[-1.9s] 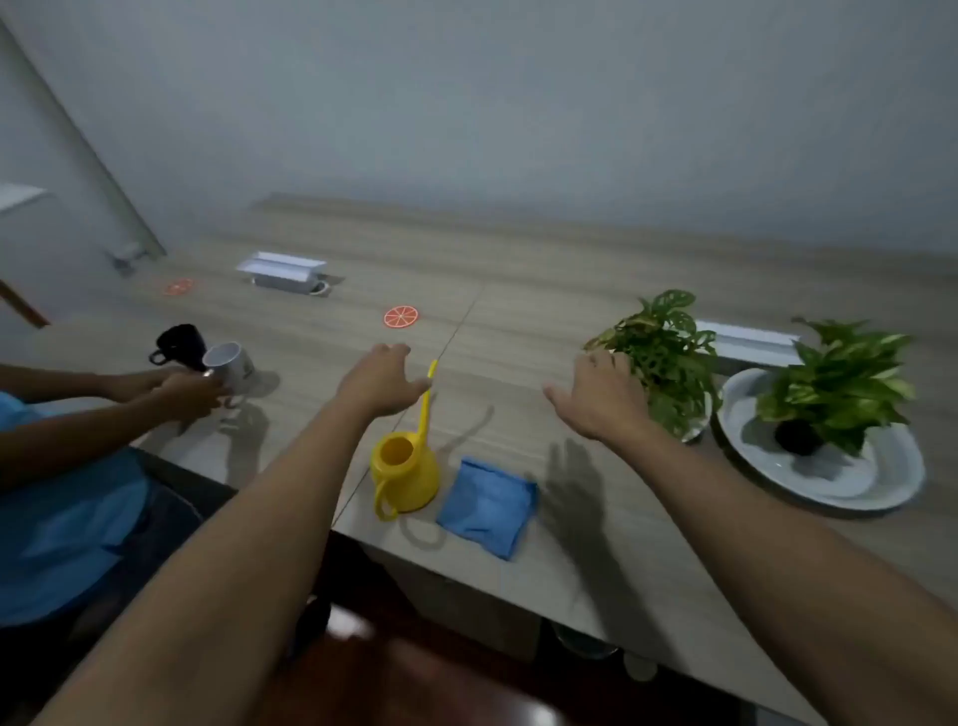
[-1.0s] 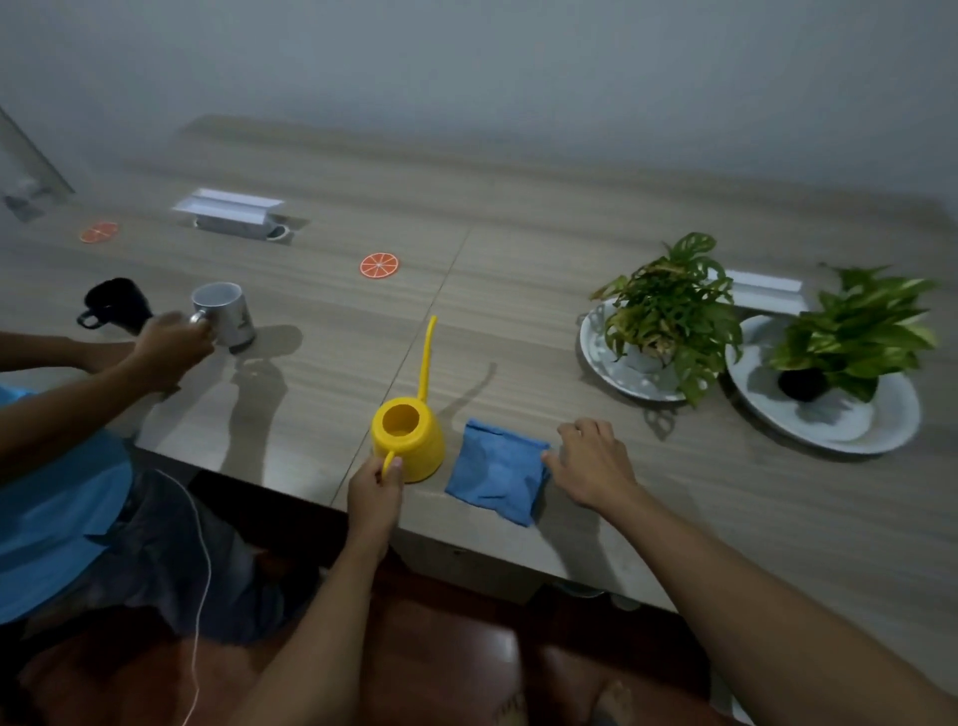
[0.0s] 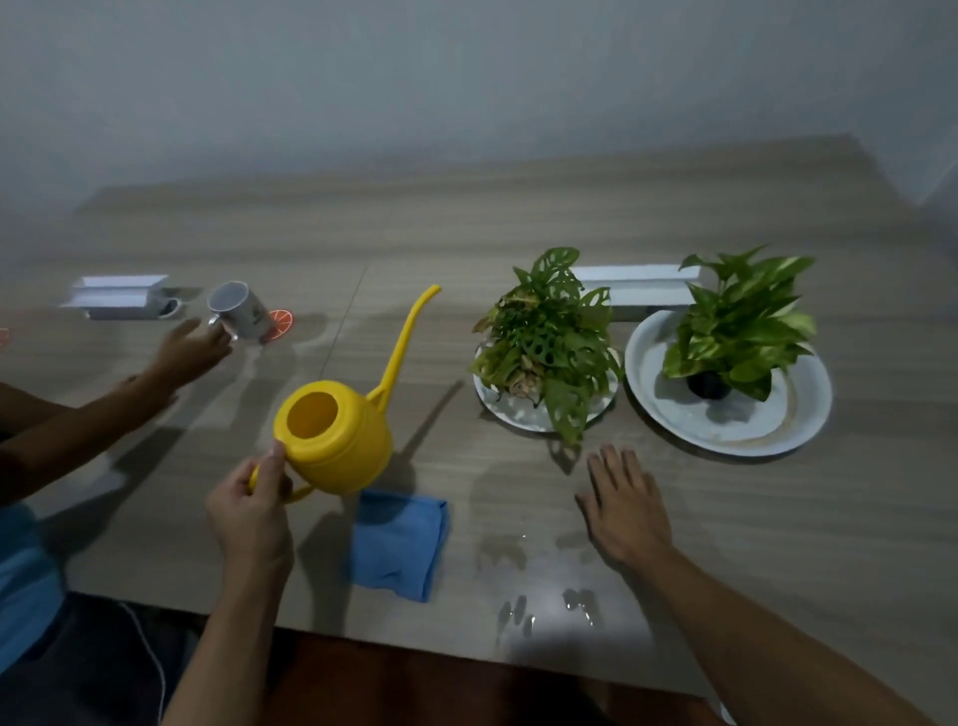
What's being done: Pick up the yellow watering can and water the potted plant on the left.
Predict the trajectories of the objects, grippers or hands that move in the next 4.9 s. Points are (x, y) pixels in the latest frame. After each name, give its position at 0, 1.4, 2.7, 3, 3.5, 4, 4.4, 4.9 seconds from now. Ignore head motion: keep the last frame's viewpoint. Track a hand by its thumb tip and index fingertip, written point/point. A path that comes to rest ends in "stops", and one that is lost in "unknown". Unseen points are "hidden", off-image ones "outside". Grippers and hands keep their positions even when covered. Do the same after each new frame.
yellow watering can: (335, 437) (365, 353) (355, 348) (366, 343) (353, 321) (349, 350) (371, 328) (343, 327)
left hand: (278, 442)/(298, 469) (319, 323)/(310, 362) (317, 303)/(304, 344) (329, 297)/(311, 341) (318, 276)/(315, 317) (318, 301)/(302, 347) (338, 276)/(319, 327) (313, 279)/(304, 322)

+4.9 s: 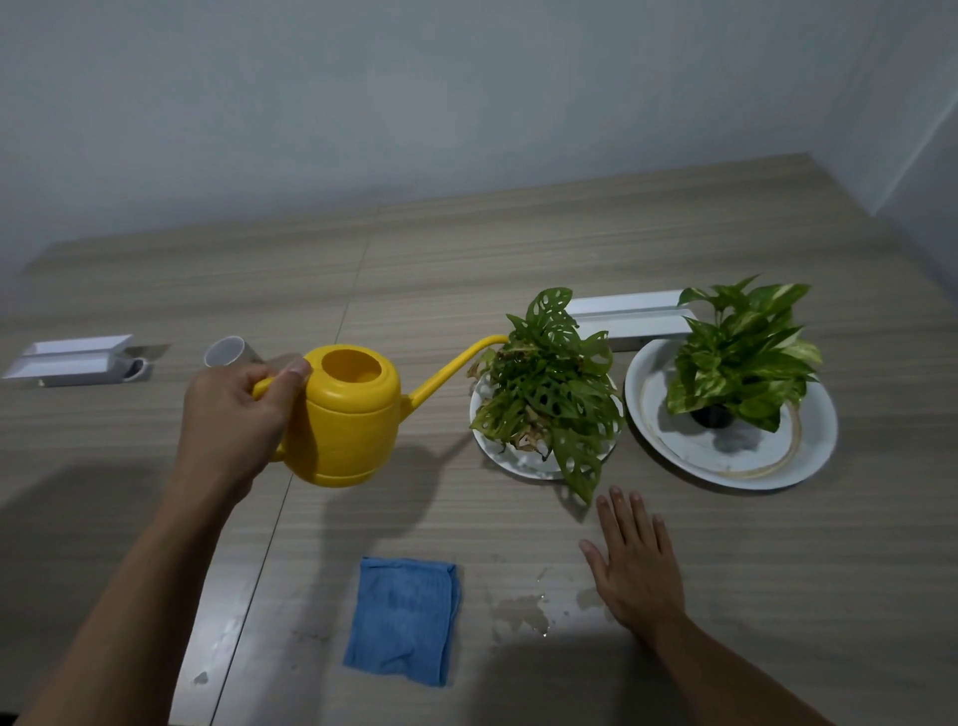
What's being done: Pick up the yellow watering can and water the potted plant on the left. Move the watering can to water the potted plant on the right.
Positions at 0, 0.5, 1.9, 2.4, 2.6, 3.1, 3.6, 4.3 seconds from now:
yellow watering can: (343, 416) (371, 433) (364, 420) (364, 417) (362, 415) (362, 424) (380, 439) (579, 439)
left hand: (303, 359)/(296, 409) (331, 372)/(314, 425) (329, 359)/(303, 414) (328, 349)/(313, 406) (325, 349)/(322, 398) (316, 357)/(301, 412) (324, 395)/(323, 439) (523, 393)/(510, 447)
right hand: (588, 540)/(605, 507) (589, 538)/(606, 505) (589, 538)/(606, 505) (587, 537)/(604, 503) (588, 539)/(605, 506) (588, 539)/(606, 505) (619, 555)/(638, 529) (775, 574)/(779, 544)

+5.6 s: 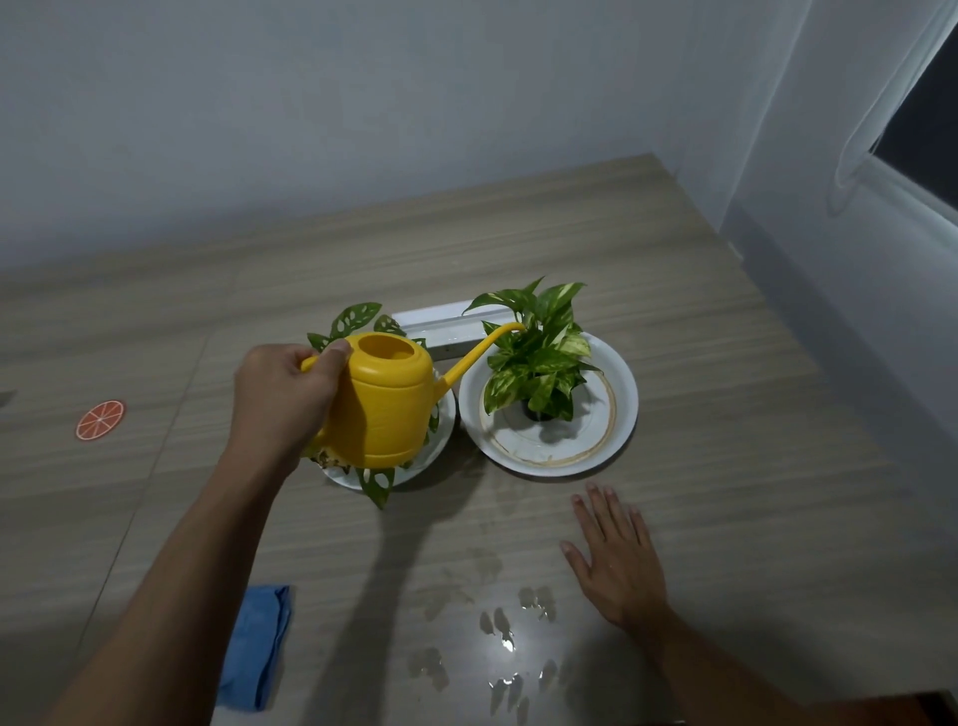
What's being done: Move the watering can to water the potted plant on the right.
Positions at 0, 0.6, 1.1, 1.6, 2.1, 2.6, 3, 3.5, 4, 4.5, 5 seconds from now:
yellow watering can: (380, 401) (370, 402) (384, 399) (379, 386) (386, 388) (381, 372) (383, 386) (386, 370) (383, 375) (387, 361) (389, 351)
left hand: (345, 333)/(336, 385) (339, 326)/(325, 378) (357, 325)/(343, 380) (356, 308)/(347, 359) (364, 306)/(354, 355) (361, 290)/(350, 327) (361, 305)/(349, 356) (366, 285)/(353, 315) (365, 290)/(352, 323) (377, 272)/(359, 304) (389, 259)/(363, 295)

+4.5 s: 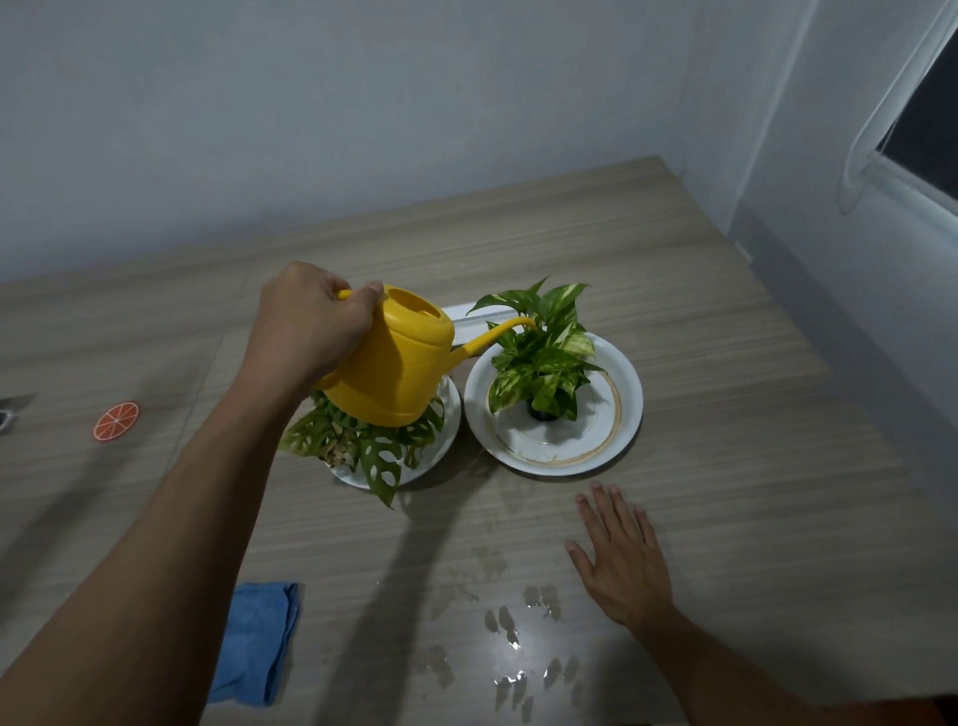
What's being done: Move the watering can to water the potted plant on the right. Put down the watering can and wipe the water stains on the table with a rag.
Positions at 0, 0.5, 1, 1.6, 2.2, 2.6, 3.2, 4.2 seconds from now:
yellow watering can: (392, 358) (394, 348) (401, 343) (404, 333) (385, 370) (404, 427) (182, 553) (96, 644)
left hand: (382, 271)/(365, 302) (393, 258)/(369, 293) (401, 249)/(376, 289) (411, 235)/(382, 267) (349, 292)/(345, 340) (336, 393)/(332, 423) (77, 594)/(93, 621) (22, 688)/(48, 713)
right hand: (572, 543)/(584, 500) (572, 544)/(584, 499) (572, 544)/(584, 501) (572, 543)/(585, 500) (572, 538)/(585, 499) (572, 536)/(584, 505) (453, 584)/(466, 546) (301, 605)/(327, 556)

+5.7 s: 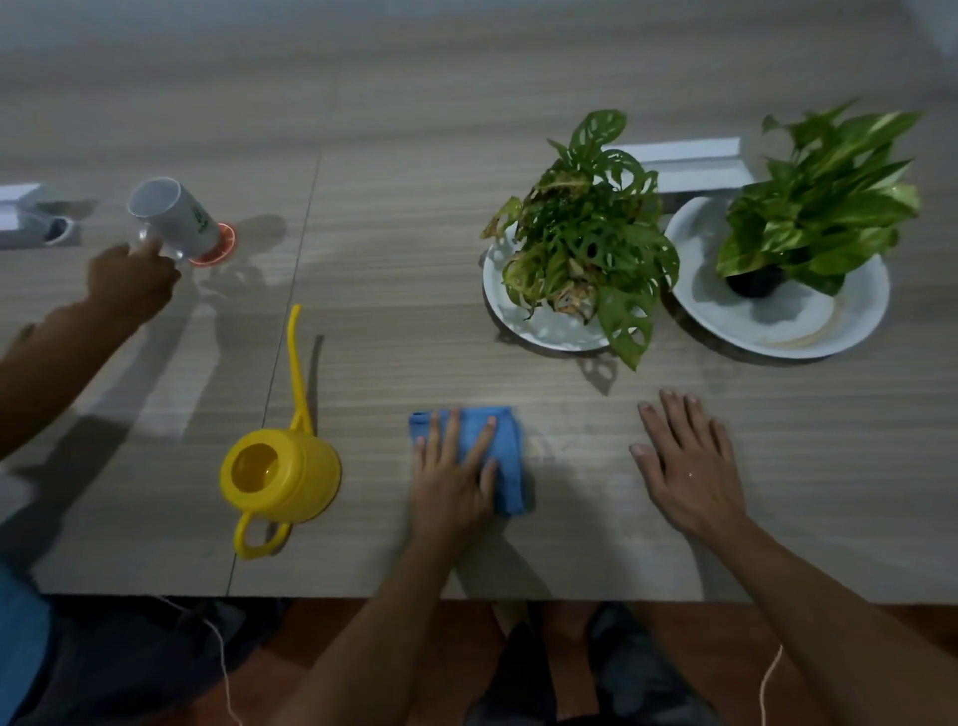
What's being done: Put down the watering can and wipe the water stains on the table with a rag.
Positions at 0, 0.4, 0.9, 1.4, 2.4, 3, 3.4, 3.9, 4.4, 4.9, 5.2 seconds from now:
blue rag: (469, 458) (539, 496) (571, 509) (594, 499) (585, 508) (642, 491) (582, 478) (579, 461) (619, 462) (688, 393) (680, 369)
left hand: (488, 464)/(482, 422) (570, 503)/(556, 452) (599, 513)/(582, 465) (620, 504)/(603, 455) (609, 518)/(587, 471) (671, 495)/(651, 446) (606, 484)/(574, 442) (598, 468)/(571, 427) (638, 465)/(605, 425) (710, 393)/(669, 366) (700, 366)/(660, 341)
right hand: (642, 442)/(649, 403) (640, 448)/(648, 408) (686, 457)/(687, 417) (690, 458)/(690, 415) (687, 459)/(691, 413) (695, 451)/(693, 412) (761, 427)/(754, 389) (760, 432)/(759, 395) (794, 426)/(788, 390) (791, 426)/(792, 386) (786, 424)/(785, 386)

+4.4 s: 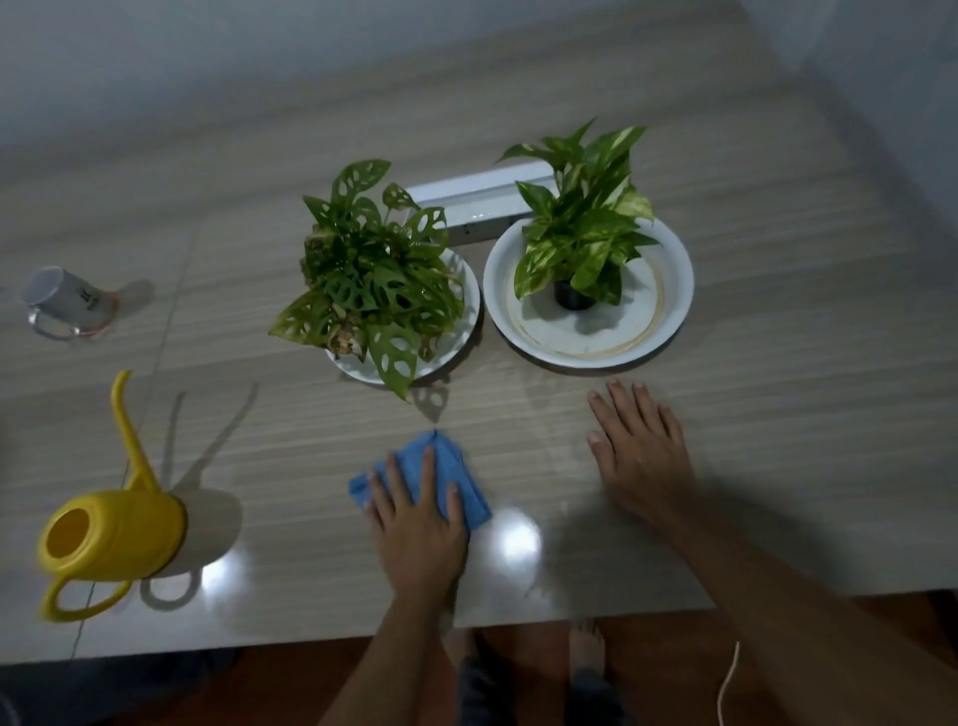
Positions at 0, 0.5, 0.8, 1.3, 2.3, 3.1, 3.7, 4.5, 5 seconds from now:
blue rag: (422, 488) (498, 412) (492, 389) (520, 514) (494, 389) (588, 534) (612, 487) (622, 472) (720, 505)
left hand: (452, 487)/(423, 451) (527, 407)/(495, 385) (519, 382)/(485, 361) (552, 517)/(537, 468) (520, 388)/(492, 359) (622, 541)/(602, 487) (643, 488)/(625, 440) (650, 475)/(624, 431) (759, 513)/(738, 460)
right hand: (598, 433)/(600, 396) (603, 432)/(608, 391) (601, 430)/(605, 392) (603, 432)/(608, 391) (604, 436)/(606, 392) (621, 428)/(621, 393) (692, 427)/(687, 386) (713, 389)/(709, 353) (749, 369)/(744, 338)

